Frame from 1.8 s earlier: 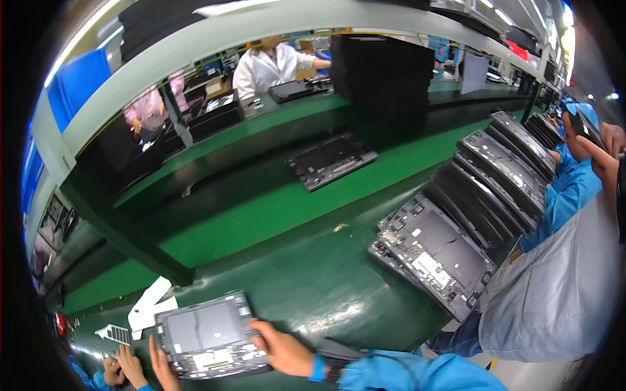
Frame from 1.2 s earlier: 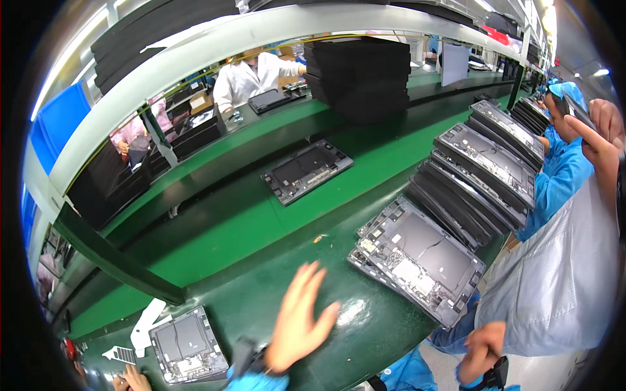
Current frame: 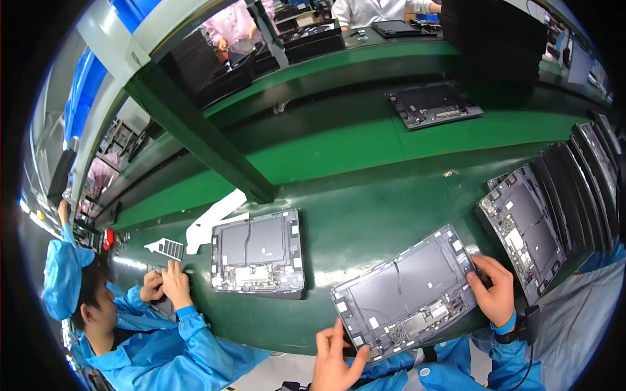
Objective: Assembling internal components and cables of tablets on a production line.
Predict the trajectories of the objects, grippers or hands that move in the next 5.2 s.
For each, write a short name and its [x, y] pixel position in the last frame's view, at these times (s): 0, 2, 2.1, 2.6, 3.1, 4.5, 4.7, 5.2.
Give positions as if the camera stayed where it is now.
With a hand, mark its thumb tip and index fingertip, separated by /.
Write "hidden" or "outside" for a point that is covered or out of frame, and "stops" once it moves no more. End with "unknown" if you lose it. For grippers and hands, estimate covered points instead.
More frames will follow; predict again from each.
open gray tablet chassis: [407, 294] [407, 293] [407, 294] [407, 294] [408, 294] [390, 292] [406, 292] [406, 295]
black tweezers: [480, 274] [432, 340] [431, 341] [432, 341] [430, 339] [412, 336] [417, 335] [418, 343]
left hand: [366, 350]/[345, 322] [380, 340]/[382, 330] [379, 343]/[383, 332] [372, 346]/[384, 334] [372, 348]/[384, 336] [364, 347]/[365, 338] [366, 348]/[375, 338] [368, 349]/[375, 339]
right hand: [473, 274]/[474, 258] [409, 337]/[407, 329] [409, 337]/[408, 328] [407, 334]/[410, 326] [408, 330]/[410, 326] [393, 333]/[389, 327] [395, 334]/[393, 326] [396, 340]/[393, 332]

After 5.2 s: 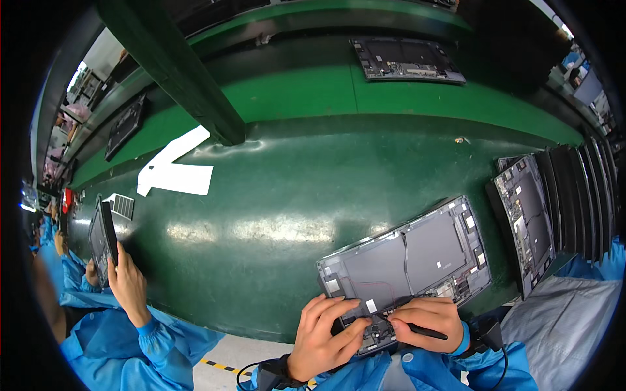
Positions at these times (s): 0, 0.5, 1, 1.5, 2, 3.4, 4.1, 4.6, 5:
black tweezers: [421, 329] [437, 322] [438, 319] [440, 323] [435, 328] [412, 329] [411, 326] [428, 318] [430, 314]
left hand: [357, 332]/[366, 321] [355, 334]/[365, 324] [354, 334]/[366, 324] [366, 327]/[377, 314] [363, 329]/[375, 318] [351, 335]/[356, 326] [342, 342]/[353, 333] [350, 342]/[362, 328] [333, 328]/[340, 309]
right hand: [394, 325]/[392, 316] [408, 318]/[409, 310] [407, 317]/[408, 308] [411, 319]/[411, 310] [409, 320]/[411, 311] [382, 328]/[383, 320] [384, 334]/[382, 320] [398, 325]/[398, 312] [400, 321]/[396, 304]

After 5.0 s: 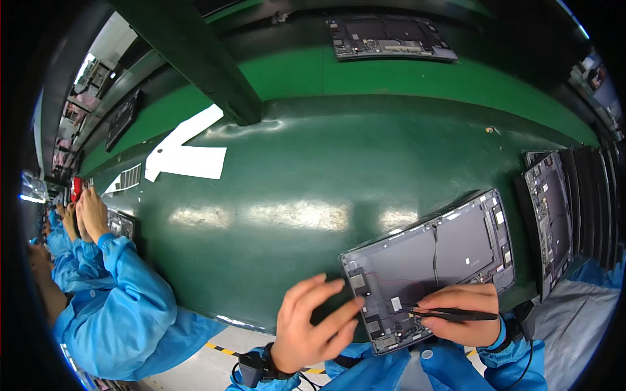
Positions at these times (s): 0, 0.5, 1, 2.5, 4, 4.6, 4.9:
black tweezers: [456, 315] [422, 291] [422, 290] [430, 280] [422, 268] [430, 279] [431, 287]
left hand: [351, 325]/[361, 306] [349, 299]/[362, 285] [334, 290]/[362, 281] [338, 293]/[361, 281] [351, 293]/[362, 277] stops
right hand: [423, 321]/[422, 303] [391, 294]/[387, 278] [391, 291]/[388, 277] [394, 282]/[396, 279] [390, 279]/[389, 274] [392, 277]/[394, 273] [395, 282]/[398, 278]

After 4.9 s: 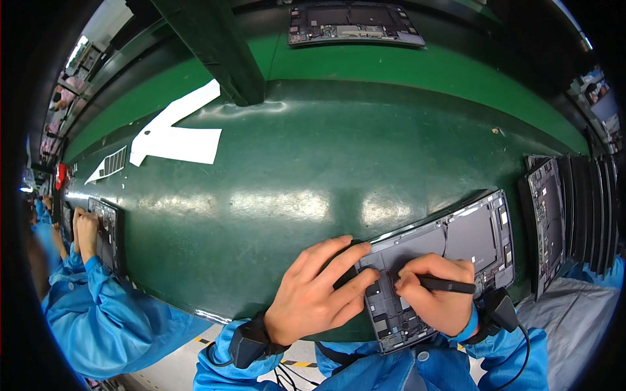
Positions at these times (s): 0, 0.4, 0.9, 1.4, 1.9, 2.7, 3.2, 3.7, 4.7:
black tweezers: [440, 284] [450, 283] [440, 260] [439, 265] [437, 290] [441, 293] [439, 289] [445, 286] [440, 295]
left hand: [354, 289]/[369, 275] [353, 288]/[367, 274] [359, 290]/[371, 276] [359, 290]/[370, 277] [359, 290]/[370, 278] [359, 298]/[378, 281] [360, 305]/[376, 295] [366, 311]/[379, 295] [366, 312]/[382, 299]
right hand: [403, 279]/[407, 275] [407, 284]/[409, 280] [406, 274]/[402, 263] [405, 278]/[404, 267] [402, 288]/[407, 278] [406, 299]/[411, 292] [407, 299]/[411, 293] [412, 300]/[415, 293] [412, 310]/[416, 305]

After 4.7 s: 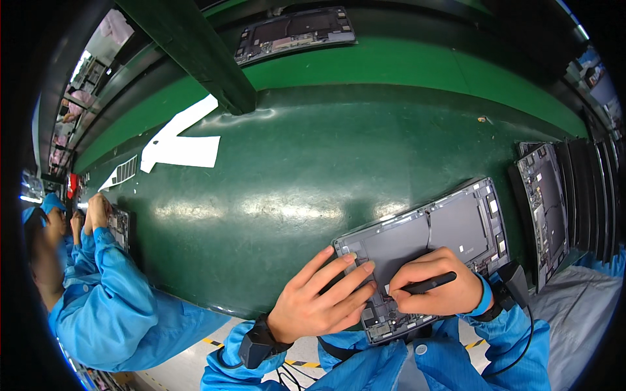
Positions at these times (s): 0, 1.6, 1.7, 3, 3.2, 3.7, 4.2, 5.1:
black tweezers: [425, 284] [425, 303] [425, 305] [458, 294] [454, 300] [453, 303] [459, 294] [519, 253]
left hand: [355, 302]/[369, 289] [360, 308]/[377, 292] [360, 308]/[378, 292] [366, 321]/[380, 306] [365, 321]/[381, 306] [366, 320]/[380, 306] [364, 324]/[375, 308] [355, 326]/[345, 289]
right hand: [397, 299]/[401, 294] [396, 311]/[402, 303] [396, 311]/[402, 304] [429, 302]/[431, 295] [425, 309]/[427, 300] [422, 309]/[430, 299] [426, 301]/[429, 294] [505, 237]/[504, 216]

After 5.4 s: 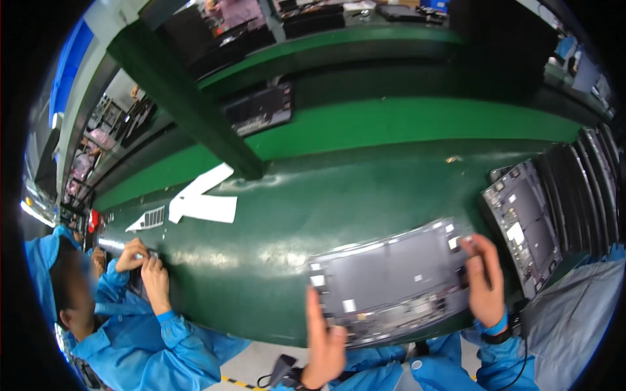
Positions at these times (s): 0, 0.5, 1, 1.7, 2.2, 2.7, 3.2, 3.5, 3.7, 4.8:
open gray tablet chassis: [389, 283] [257, 254] stops
open gray tablet chassis: [523, 227] [523, 227] [520, 232] [415, 279] stops
black tweezers: [484, 268] [333, 287] [532, 299] [491, 290] [474, 312] [439, 324] [430, 329] stops
left hand: [332, 326]/[307, 294] [203, 254]/[191, 238] [499, 177]/[477, 172] [368, 334]/[345, 308] [377, 313]/[383, 303] [392, 302]/[399, 291] [385, 321]/[389, 312] [386, 323]/[389, 314] [387, 321]/[390, 313] [382, 331]/[389, 320]
right hand: [468, 260]/[466, 238] [323, 287]/[322, 261] [526, 292]/[544, 280] [482, 278]/[482, 267] [457, 305]/[456, 287] [415, 326]/[414, 315] [407, 327]/[407, 317] stops

